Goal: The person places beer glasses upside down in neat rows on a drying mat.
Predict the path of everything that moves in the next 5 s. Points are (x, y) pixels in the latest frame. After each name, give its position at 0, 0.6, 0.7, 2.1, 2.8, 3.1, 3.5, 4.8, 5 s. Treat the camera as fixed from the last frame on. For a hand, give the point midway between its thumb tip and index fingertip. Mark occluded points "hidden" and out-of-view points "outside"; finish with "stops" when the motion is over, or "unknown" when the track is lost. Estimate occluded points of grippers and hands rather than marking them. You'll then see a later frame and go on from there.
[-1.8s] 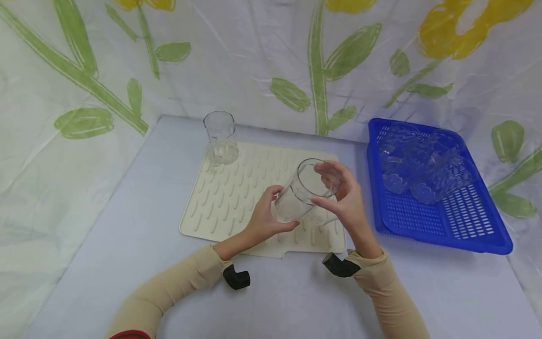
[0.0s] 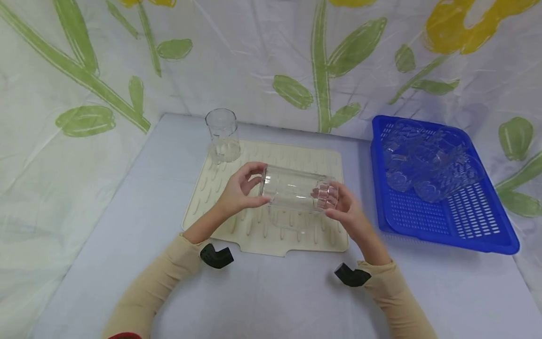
clear glass beer mug: (296, 190) (295, 189) (293, 188) (290, 198) (282, 178) (281, 164) (281, 157) (277, 143) (277, 143)
left hand: (264, 182) (269, 176) (273, 174) (291, 185) (284, 165) (281, 146) (282, 135) (277, 123) (277, 125)
right hand: (320, 195) (313, 202) (311, 204) (283, 208) (297, 209) (306, 212) unknown

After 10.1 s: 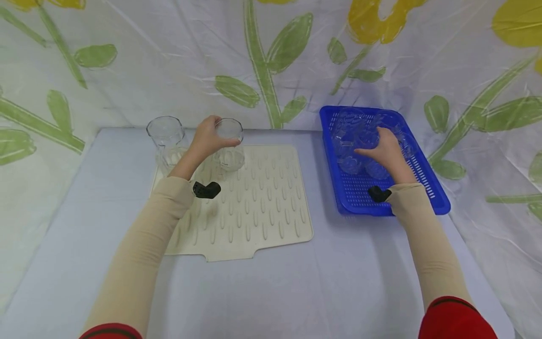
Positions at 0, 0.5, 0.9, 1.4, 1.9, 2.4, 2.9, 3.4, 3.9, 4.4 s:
clear glass beer mug: (359, 150) (359, 152) (359, 153) (359, 154) (361, 153) (367, 149) (367, 146) (368, 148) (355, 158) (328, 177)
left hand: (226, 130) (226, 130) (227, 130) (225, 130) (227, 129) (225, 127) (238, 126) (257, 140) (261, 160) (279, 186)
right hand: (364, 137) (365, 138) (364, 139) (361, 140) (362, 140) (371, 133) (378, 124) (382, 123) (369, 136) (345, 154)

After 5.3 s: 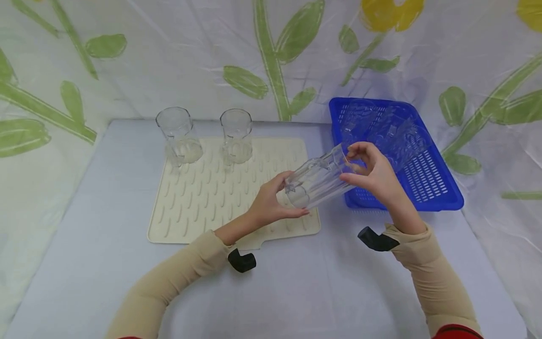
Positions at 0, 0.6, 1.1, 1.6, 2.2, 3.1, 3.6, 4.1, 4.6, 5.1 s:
clear glass beer mug: (318, 180) (310, 178) (306, 173) (289, 182) (289, 194) (286, 195) (282, 187) (282, 169) (288, 157) (286, 145)
left hand: (299, 195) (279, 189) (269, 175) (269, 173) (285, 188) (284, 186) (280, 173) (281, 156) (287, 140) (285, 124)
right hand: (342, 162) (334, 168) (328, 164) (308, 188) (294, 208) (290, 209) (291, 204) (303, 212) (305, 217) (304, 219)

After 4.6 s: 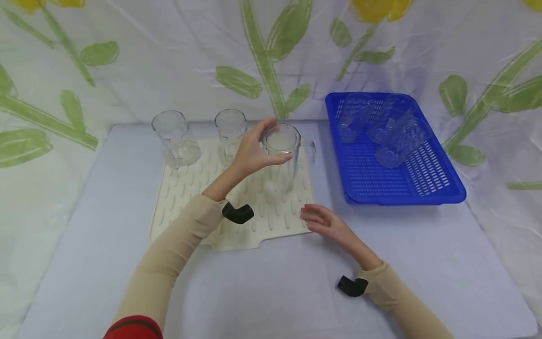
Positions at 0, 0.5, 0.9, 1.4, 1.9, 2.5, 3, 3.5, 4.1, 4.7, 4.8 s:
clear glass beer mug: (281, 155) (280, 143) (280, 137) (286, 136) stops
left hand: (280, 138) (278, 122) (279, 117) (284, 119) stops
right hand: (303, 215) (302, 218) (301, 221) (304, 225) (297, 225) (301, 222) (330, 203) (374, 163) (426, 113) stops

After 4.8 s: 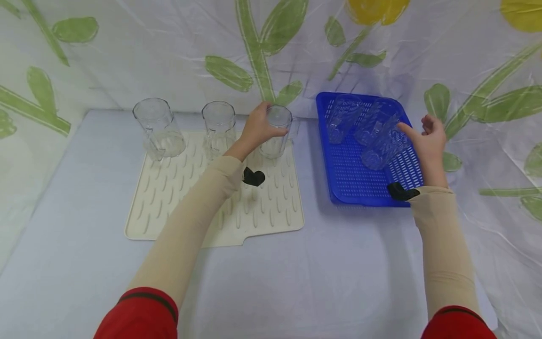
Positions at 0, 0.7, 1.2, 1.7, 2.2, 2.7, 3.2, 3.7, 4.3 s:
right hand: (412, 118) (400, 130) (398, 133) (398, 133) (398, 134) (405, 129) (406, 126) (403, 122) (397, 124)

